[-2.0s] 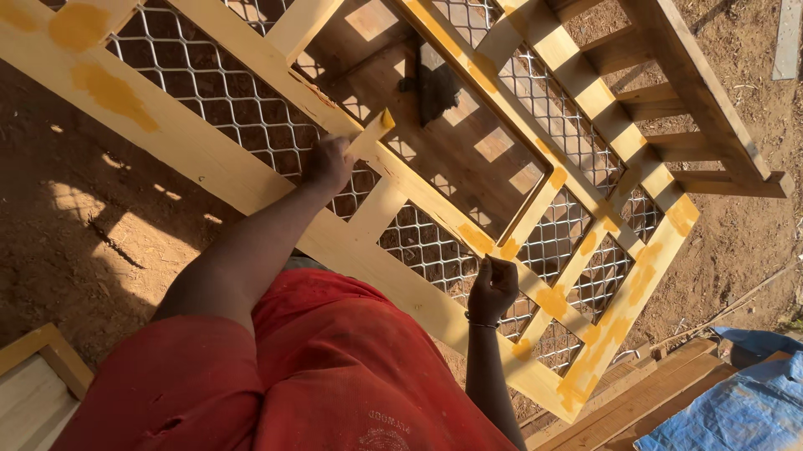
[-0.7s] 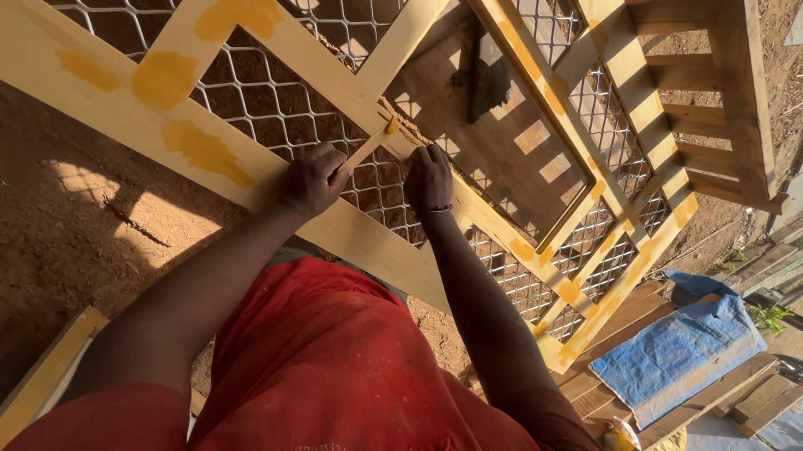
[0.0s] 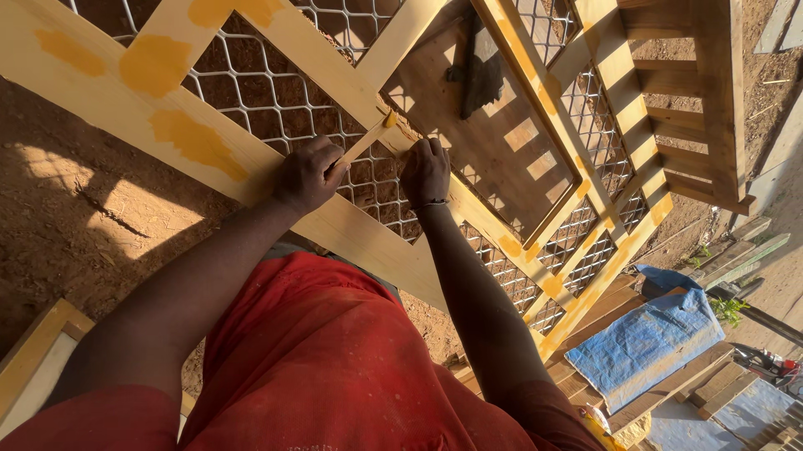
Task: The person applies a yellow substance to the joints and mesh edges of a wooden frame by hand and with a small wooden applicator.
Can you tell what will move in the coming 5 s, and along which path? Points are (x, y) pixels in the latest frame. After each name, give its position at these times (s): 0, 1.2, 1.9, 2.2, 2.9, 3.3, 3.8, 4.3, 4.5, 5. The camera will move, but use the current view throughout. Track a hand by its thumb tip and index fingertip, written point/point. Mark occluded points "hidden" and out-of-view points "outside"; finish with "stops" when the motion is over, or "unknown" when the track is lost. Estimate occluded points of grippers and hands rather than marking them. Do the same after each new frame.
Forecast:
small flat wooden putty applicator: (361, 145) (318, 179) (276, 247) (289, 260) (363, 297) (336, 314) (339, 245) (455, 209) (478, 212) (490, 259)
left hand: (347, 165)/(341, 156) (320, 209)/(316, 209) (284, 272)/(281, 263) (297, 288)/(294, 281) (366, 318)/(361, 315) (341, 337)/(336, 328) (337, 274)/(333, 266) (435, 221)/(433, 222) (457, 223)/(448, 229) (431, 171)/(455, 128)
right hand: (415, 152)/(416, 155) (434, 183)/(436, 184) (448, 198)/(443, 196) (437, 200)/(439, 199) (474, 280)/(475, 278) (473, 286)/(475, 285) (469, 265)/(476, 260) (475, 218)/(460, 193) (499, 222)/(491, 198) (496, 263)/(494, 255)

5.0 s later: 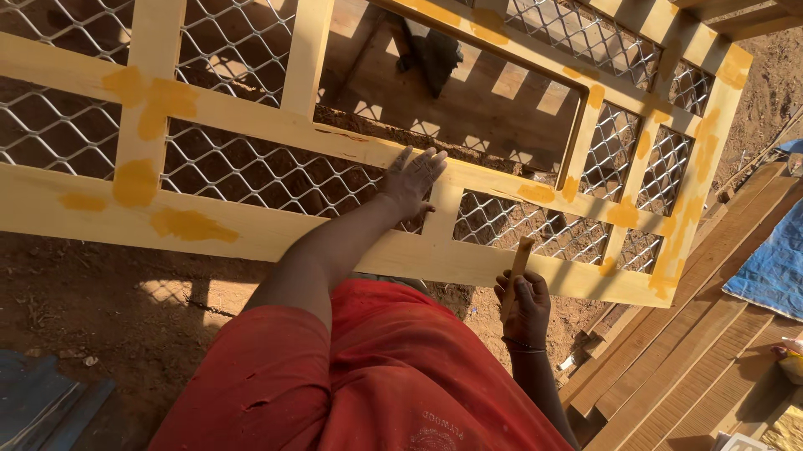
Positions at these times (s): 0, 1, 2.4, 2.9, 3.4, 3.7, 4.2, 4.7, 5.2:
small flat wooden putty applicator: (516, 276) (505, 265) (445, 226) (440, 255) (406, 236) (386, 219) (353, 231) (303, 241) (291, 167)
left hand: (435, 207)/(444, 161) (406, 186)/(376, 134) (368, 250)/(366, 202) (360, 214)/(365, 170) (277, 175)/(248, 130) (264, 198)/(253, 151) (269, 185)/(278, 147) (230, 93)/(247, 82) (263, 90)/(274, 80)
right hand: (521, 279)/(520, 270) (520, 264)/(507, 250) (459, 217)/(447, 203) (454, 248)/(445, 230) (421, 229)/(412, 206) (408, 211)/(393, 195) (373, 216)/(364, 195) (320, 228)/(315, 211) (280, 167)/(299, 142)

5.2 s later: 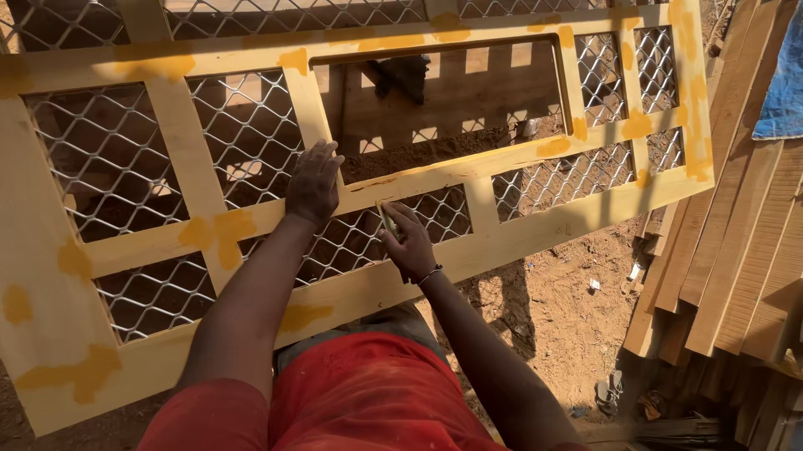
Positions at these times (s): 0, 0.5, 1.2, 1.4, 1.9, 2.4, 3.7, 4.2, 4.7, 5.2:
small flat wooden putty applicator: (390, 227) (363, 222) (363, 218) (367, 223) (359, 217) (362, 212) (376, 216) (375, 214) (387, 211) (387, 209)
right hand: (382, 232)/(386, 202) (356, 229)/(362, 197) (357, 223)/(362, 198) (360, 222)/(367, 210) (351, 224)/(362, 191) (355, 219)/(362, 197) (373, 224)/(378, 197) (370, 222)/(378, 194) (381, 220)/(389, 191) (384, 221)/(391, 190)

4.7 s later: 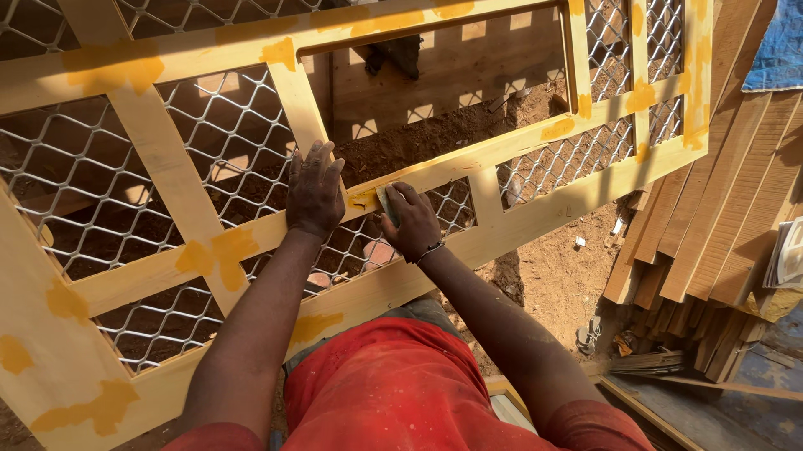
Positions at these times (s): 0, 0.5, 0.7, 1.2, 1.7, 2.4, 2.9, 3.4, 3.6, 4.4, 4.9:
small flat wooden putty applicator: (388, 209) (387, 205) (390, 208) (393, 207) (363, 228) (368, 222) (376, 232) (389, 216) (384, 212) (404, 207) (402, 205)
left hand: (336, 177)/(339, 162) (337, 176)/(339, 159) (339, 176)/(342, 160) (332, 179)/(334, 162) (317, 167)/(322, 147) (316, 167)/(319, 147) (319, 164)/(320, 147) stops
right hand: (383, 218)/(389, 188) (384, 217)/(391, 185) (388, 220)/(392, 195) (385, 185)/(394, 184) (357, 211)/(368, 212) (362, 234)/(370, 202) (367, 228)/(374, 212) (384, 225)/(393, 193) (379, 225)/(389, 193) (400, 217)/(408, 187) (396, 216)/(406, 185)

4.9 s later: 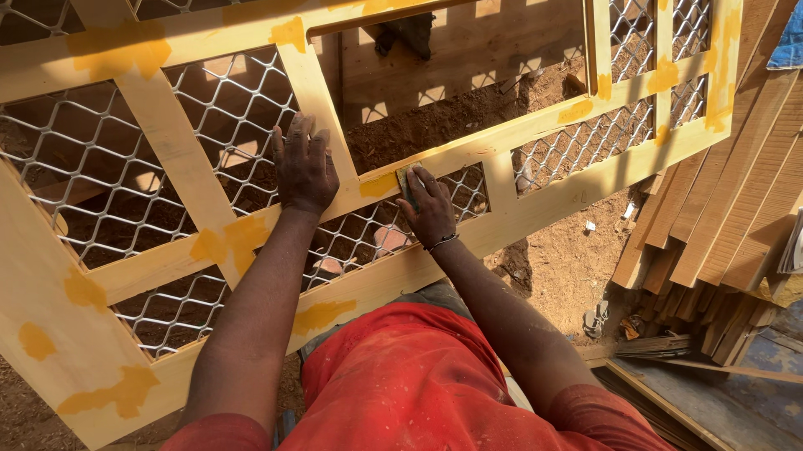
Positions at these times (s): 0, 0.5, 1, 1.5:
small flat wooden putty applicator: (406, 189) (414, 198) (431, 193) (441, 178)
left hand: (325, 150)/(324, 131) (326, 147)/(327, 131) (322, 149)/(328, 135) (329, 224)/(338, 210)
right hand: (400, 201)/(411, 169) (407, 199)/(417, 190) (425, 199)/(428, 178) (438, 185)/(433, 169)

